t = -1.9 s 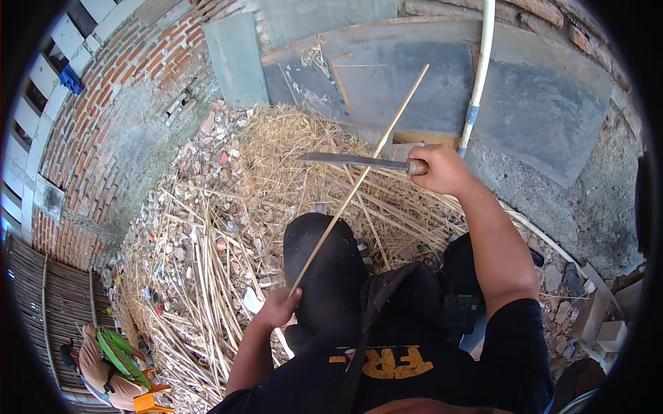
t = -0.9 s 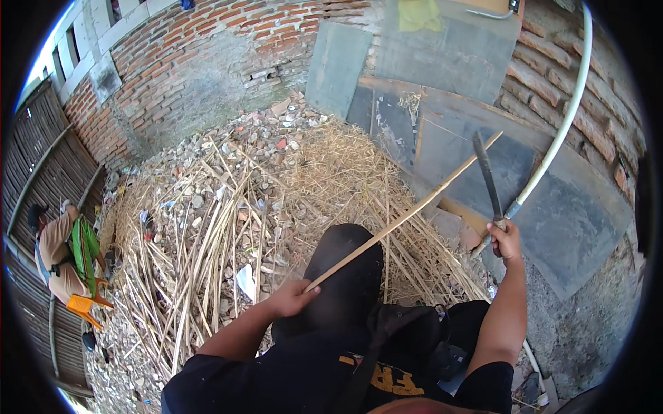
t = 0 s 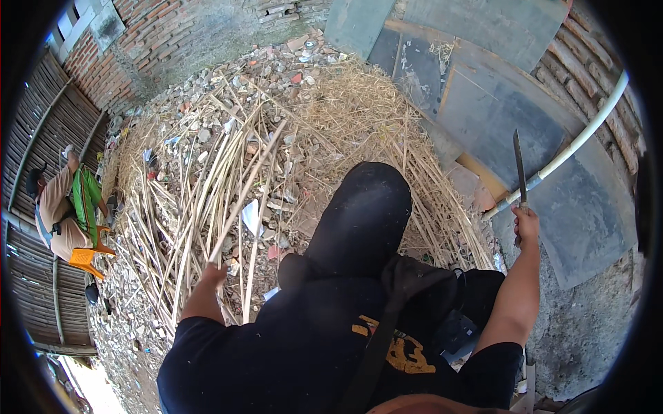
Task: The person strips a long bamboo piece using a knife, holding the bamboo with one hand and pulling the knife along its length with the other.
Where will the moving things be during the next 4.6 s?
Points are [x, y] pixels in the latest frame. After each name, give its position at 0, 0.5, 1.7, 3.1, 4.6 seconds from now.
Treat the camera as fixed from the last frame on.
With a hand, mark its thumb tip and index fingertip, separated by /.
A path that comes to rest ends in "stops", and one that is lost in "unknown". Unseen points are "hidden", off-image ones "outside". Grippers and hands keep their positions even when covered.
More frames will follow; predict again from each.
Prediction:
long knife with wooden handle: [521, 178] [529, 172] [498, 219] hidden hidden
tan bamboo strip: [246, 191] [258, 179] stops
left hand: [225, 265]/[216, 264] [263, 269]/[263, 278] [295, 272]/[286, 264] [267, 259]/[265, 255] [271, 267]/[271, 265]
right hand: [514, 206]/[517, 213] [524, 208]/[528, 215] [506, 252]/[513, 254] [470, 300]/[471, 301] [464, 307]/[467, 307]

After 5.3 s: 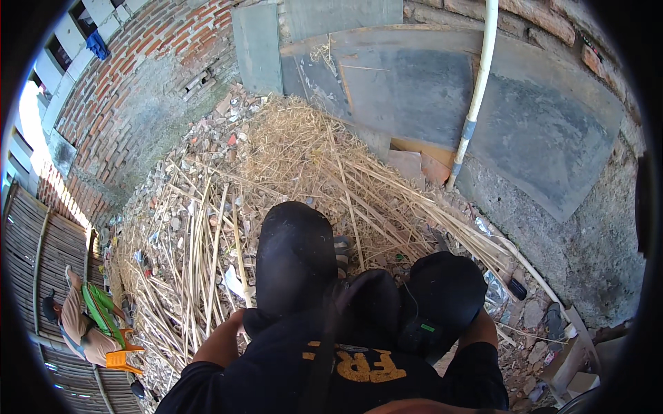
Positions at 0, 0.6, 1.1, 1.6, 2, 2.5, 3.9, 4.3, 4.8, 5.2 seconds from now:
long knife with wooden handle: hidden hidden hidden hidden hidden [462, 258] [458, 251] [456, 245] stops
left hand: [259, 321]/[260, 318] [265, 319]/[266, 316] [262, 318]/[262, 314] [254, 325]/[254, 319] [255, 317]/[255, 312] [255, 312]/[255, 308] [230, 318]/[231, 312] [222, 316]/[222, 311] [218, 303]/[224, 307] [220, 309]/[224, 311]
right hand: [470, 282]/[472, 280] [476, 290]/[476, 288] [478, 283]/[481, 278] [460, 276]/[463, 272] [459, 277]/[462, 273] [469, 284]/[471, 281] [479, 273]/[480, 263] [479, 265]/[479, 255] stops

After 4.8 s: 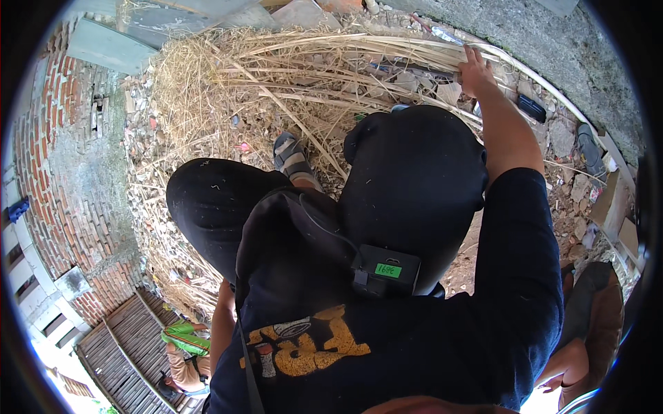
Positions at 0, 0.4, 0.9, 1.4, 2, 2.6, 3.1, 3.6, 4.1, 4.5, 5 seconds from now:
long knife with wooden handle: [425, 70] [426, 70] [426, 77] [424, 88] [493, 110] [426, 58] [433, 63] [458, 30] [361, 20] outside outside
pale bamboo strip: hidden [373, 47] [378, 49] [372, 54] [411, 59] [289, 12] [308, 22] outside [180, 104] [224, 104] [182, 117]
left hand: [231, 275]/[239, 272] [235, 278]/[241, 275] [248, 278]/[249, 271] [257, 270]/[255, 264] [274, 250]/[273, 246] [282, 247]/[281, 244] [279, 243]/[278, 241] [193, 211]/[192, 209] [146, 146]/[120, 131] [169, 166]/[167, 157] [181, 223]/[188, 228]
right hand: [470, 84]/[462, 69] [468, 80]/[463, 70] [467, 90]/[462, 75] [465, 109]/[467, 97] [525, 150]/[527, 135] [474, 81]/[469, 62] [479, 97]/[482, 81] [513, 57]/[510, 36] [519, 11]/outside [567, 28]/outside [524, 85]/[539, 66]

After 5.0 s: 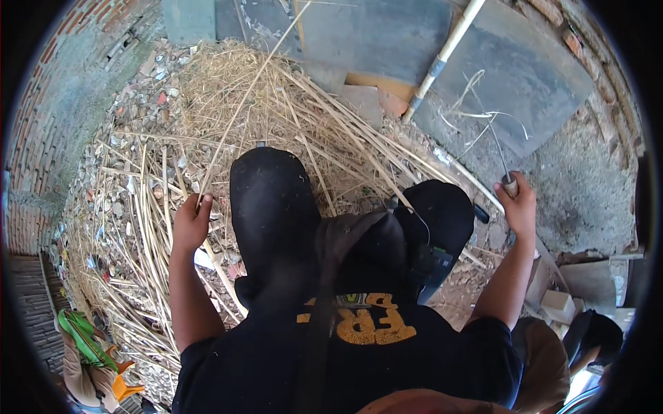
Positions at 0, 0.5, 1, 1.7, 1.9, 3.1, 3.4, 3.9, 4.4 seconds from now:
long knife with wooden handle: [497, 148] [411, 157] [370, 168] [346, 167] [343, 168] [403, 121] [391, 128] [395, 128] [377, 37]
pale bamboo strip: [238, 110] [257, 118] [217, 123] [221, 124] [227, 125] [278, 101] [283, 100] [277, 101] [298, 104]
left hand: [208, 195]/[204, 206] [224, 202]/[216, 216] [208, 215]/[202, 227] [212, 215]/[206, 227] [213, 213]/[207, 225] [233, 217]/[230, 229] [234, 213]/[232, 225] [236, 214]/[235, 226] [240, 209]/[235, 223]
right hand: [498, 185]/[506, 178] [436, 187]/[439, 177] [410, 191]/[410, 178] [380, 191]/[383, 184] [382, 190]/[382, 181] [424, 158]/[429, 150] [419, 169]/[423, 161] [424, 166]/[432, 152] [419, 96]/[426, 80]

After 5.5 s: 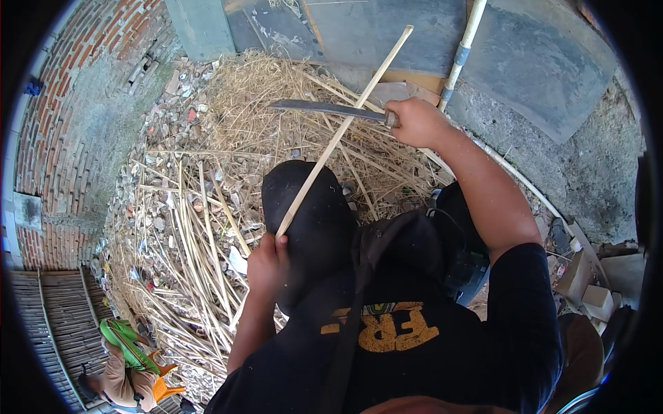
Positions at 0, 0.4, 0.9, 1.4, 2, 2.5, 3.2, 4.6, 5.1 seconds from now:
long knife with wooden handle: [337, 110] [331, 122] [329, 116] [338, 127] [338, 101] [340, 115] [325, 151] [342, 105] [359, 88]
pale bamboo strip: [334, 143] [334, 141] [332, 141] [327, 128] [326, 129] [331, 139] stops
right hand: [396, 131]/[390, 120] [389, 138]/[382, 127] [392, 137]/[385, 124] [399, 127]/[401, 115] [394, 123]/[392, 111] [394, 134]/[398, 124] [389, 143]/[389, 134] [395, 131]/[396, 122] [404, 119]/[406, 110]

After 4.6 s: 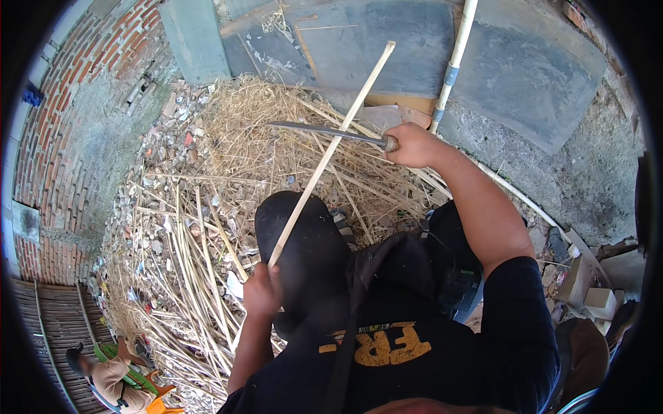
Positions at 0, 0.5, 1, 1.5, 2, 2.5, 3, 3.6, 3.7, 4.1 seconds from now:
long knife with wooden handle: [336, 132] [352, 115] [334, 129] [332, 138] [346, 136] [339, 140] [336, 133] [347, 120] [355, 110] [321, 180]
right hand: [388, 157]/[389, 148] [397, 144]/[399, 135] [387, 154]/[388, 144] [386, 155]/[387, 146] [397, 157]/[399, 148] [394, 161]/[396, 152] [391, 153]/[392, 144] [393, 150]/[397, 141] [397, 145]/[402, 136] [380, 179]/[382, 168]

